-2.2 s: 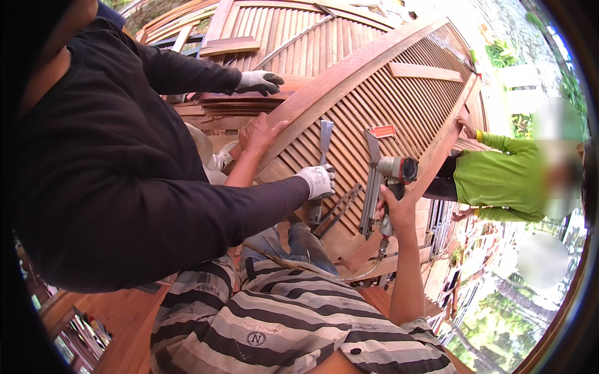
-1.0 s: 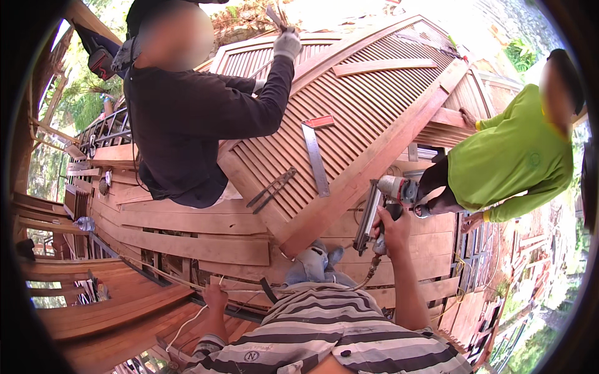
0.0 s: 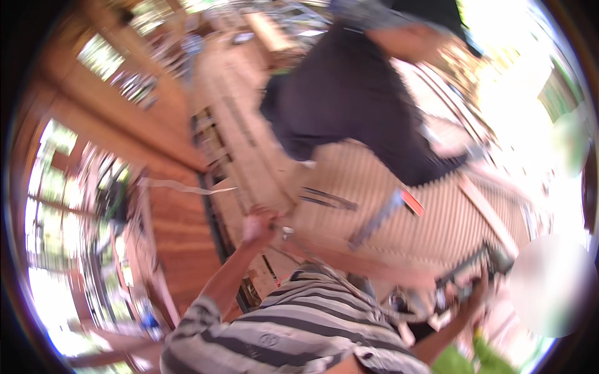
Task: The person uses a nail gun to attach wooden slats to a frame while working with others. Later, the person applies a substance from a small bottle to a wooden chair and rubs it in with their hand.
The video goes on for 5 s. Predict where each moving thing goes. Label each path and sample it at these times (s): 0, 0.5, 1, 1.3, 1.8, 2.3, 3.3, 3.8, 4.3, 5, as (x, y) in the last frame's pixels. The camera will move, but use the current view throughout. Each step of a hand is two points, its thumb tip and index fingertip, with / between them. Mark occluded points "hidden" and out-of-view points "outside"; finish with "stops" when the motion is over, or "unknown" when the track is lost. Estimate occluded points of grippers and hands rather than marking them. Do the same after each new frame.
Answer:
pneumatic nail gun: (475, 276) (503, 242) (481, 179) (478, 173) (476, 171) (477, 170) (464, 164) (451, 160) (453, 158) (490, 243)
yellowish air hose: (332, 276) (371, 269) (385, 247) (389, 245) (391, 243) (393, 240) (387, 252) (380, 254) (379, 254) (367, 273)
left hand: (280, 216)/(276, 219) (315, 216)/(306, 220) (335, 205)/(325, 208) (339, 203)/(329, 209) (339, 202)/(331, 207) (340, 204)/(332, 209) (338, 207)/(331, 208) (330, 206)/(327, 208) (334, 206)/(325, 208) (330, 198)/(316, 203)
right hand: (480, 273)/(478, 269) (503, 236)/(498, 241) (480, 175)/(479, 184) (476, 169)/(475, 178) (476, 167)/(475, 175) (475, 165)/(475, 174) (461, 160)/(462, 169) (450, 155)/(450, 164) (452, 155)/(453, 165) (493, 239)/(489, 241)

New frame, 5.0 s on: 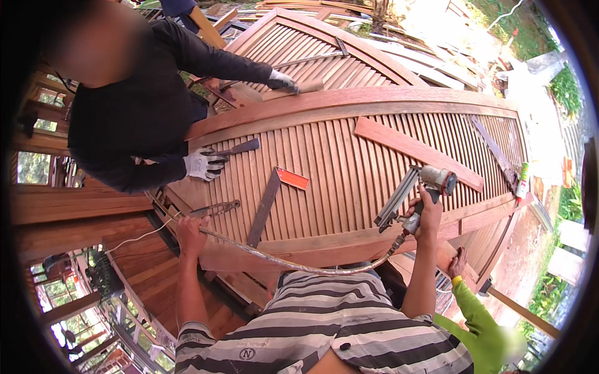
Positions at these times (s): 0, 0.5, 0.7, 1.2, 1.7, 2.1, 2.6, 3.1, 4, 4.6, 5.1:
pneumatic nail gun: (419, 194) (429, 193) (434, 192) (449, 141) (437, 110) (436, 109) (437, 107) (436, 108) (419, 110) (420, 168) (402, 224)
yellowish air hose: (285, 264) (285, 251) (295, 247) (343, 203) (355, 176) (361, 175) (361, 173) (359, 171) (350, 190) (312, 265) (312, 265)
left hand: (206, 218)/(200, 226) (209, 234)/(211, 230) (225, 228)/(222, 229) (322, 197)/(311, 203) (333, 174)/(331, 174) (340, 170)/(336, 171) (342, 169)/(338, 171) (335, 172)/(333, 172) (326, 188)/(323, 190) (326, 183)/(319, 178) (345, 103)/(333, 91)
right hand: (422, 188)/(418, 191) (437, 183)/(429, 183) (440, 181)/(432, 186) (448, 130)/(445, 136) (436, 103)/(434, 107) (435, 101)/(435, 106) (435, 99)/(436, 104) (435, 100)/(435, 105) (417, 103)/(416, 108) (426, 163)/(423, 161) (407, 228)/(403, 220)

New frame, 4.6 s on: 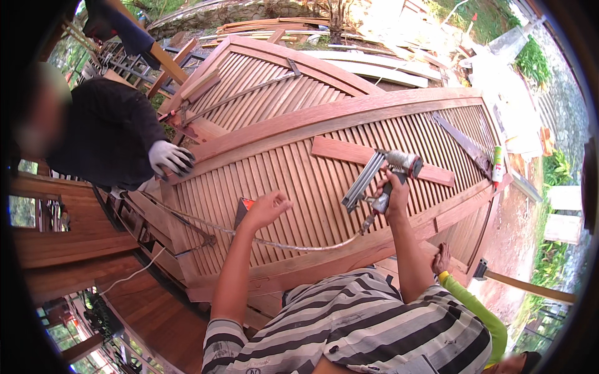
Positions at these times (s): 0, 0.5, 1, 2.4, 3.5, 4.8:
pneumatic nail gun: (384, 178) (374, 234) (374, 232) (334, 123) (265, 135) (104, 248)
yellowish air hose: (285, 247) (285, 247) (285, 247) (277, 231) (232, 257) (119, 313)
left hand: (292, 206)/(285, 202) (304, 124)/(292, 113) (304, 123)/(291, 113) (259, 236)/(251, 232) (222, 261)/(216, 256) (137, 313)/(135, 313)
right hand: (389, 172)/(386, 170) (379, 237)/(375, 229) (377, 236)/(373, 228) (331, 122)/(335, 128) (259, 132)/(266, 137) (104, 251)/(107, 251)

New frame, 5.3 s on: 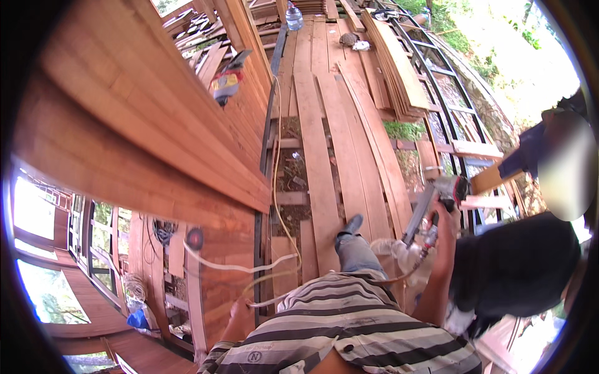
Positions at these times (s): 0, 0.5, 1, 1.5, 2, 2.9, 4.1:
pneumatic nail gun: (436, 206) (476, 165) (439, 86) (410, 45) (378, 33) (336, 22) (278, 18)
yellowish air hose: (257, 280) (285, 198) (325, 57) (283, 35) (297, 53) outside outside
left hand: (253, 307)/(252, 306) (295, 224)/(293, 228) (311, 64)/(312, 64) (301, 37)/(299, 41) (317, 53)/(319, 57) outside outside
right hand: (436, 202)/(434, 203) (444, 116)/(442, 123) (329, 55)/(332, 60) (383, 20)/(387, 24) (366, 18)/(370, 21) (325, 8)/(328, 9) (269, 4)/(269, 6)

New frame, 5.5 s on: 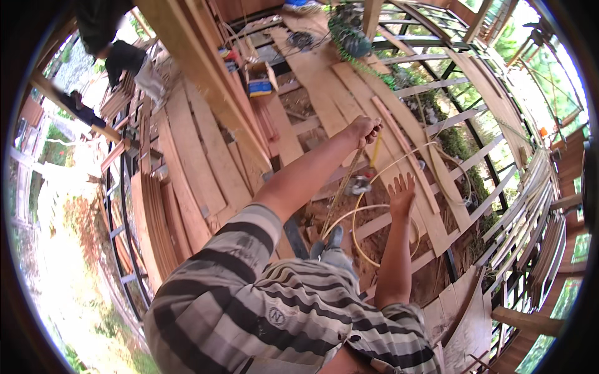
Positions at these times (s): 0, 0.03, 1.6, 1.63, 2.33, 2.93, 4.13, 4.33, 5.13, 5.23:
pneumatic nail gun: (361, 184) (356, 179) (357, 125) stops
small white glue bottle: hidden hidden hidden hidden hidden (208, 75) (195, 90) (188, 105) (155, 274) (161, 288)
short wooden offcuts: hidden hidden hidden hidden hidden (188, 117) (188, 117) (188, 117) (209, 154) (211, 158)
left hand: (381, 119)/(383, 127) (379, 115)/(381, 122) (128, 333)/(116, 345) (124, 330)/(114, 344) (94, 184)/(91, 190) (207, 82)/(204, 75) (193, 92)/(195, 92) (186, 106)/(189, 104) (152, 256)/(165, 266) (159, 270)/(177, 282)
right hand: (413, 178)/(407, 174) (415, 180)/(411, 174) (343, 205)/(343, 205) (335, 200)/(335, 200) (237, 168)/(239, 164) (199, 123)/(204, 126) (201, 154)/(208, 154) (198, 135)/(209, 127) (136, 283)/(150, 262) (139, 299)/(153, 280)

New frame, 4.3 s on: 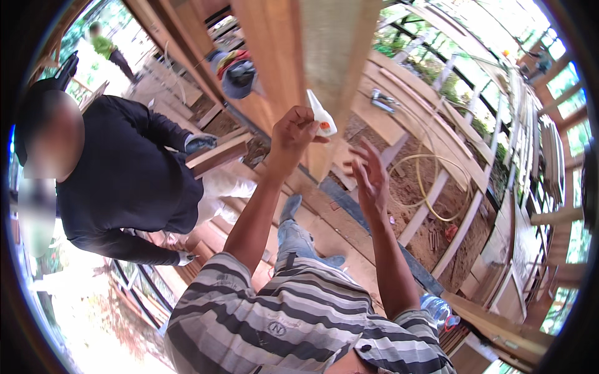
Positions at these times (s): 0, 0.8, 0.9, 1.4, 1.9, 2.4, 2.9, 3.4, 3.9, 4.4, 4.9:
small white glue bottle: (322, 117) (558, 291) (556, 295) (555, 293) (510, 273) (515, 292) (533, 291) (551, 251) (564, 245) (572, 240) (573, 240)
short wooden offcuts: (221, 151) (258, 189) (261, 193) (278, 210) (323, 206) (483, 236) (497, 250) (506, 260) (506, 260) hidden hidden
left hand: (315, 122)/(316, 117) (560, 281)/(561, 276) (557, 286)/(557, 280) (332, 247)/(337, 228) (402, 240)/(401, 229) (512, 243)/(510, 235) (487, 237)/(483, 233) (511, 197)/(509, 197) (559, 231)/(557, 232) (571, 237)/(570, 240) (573, 239)/(572, 239)

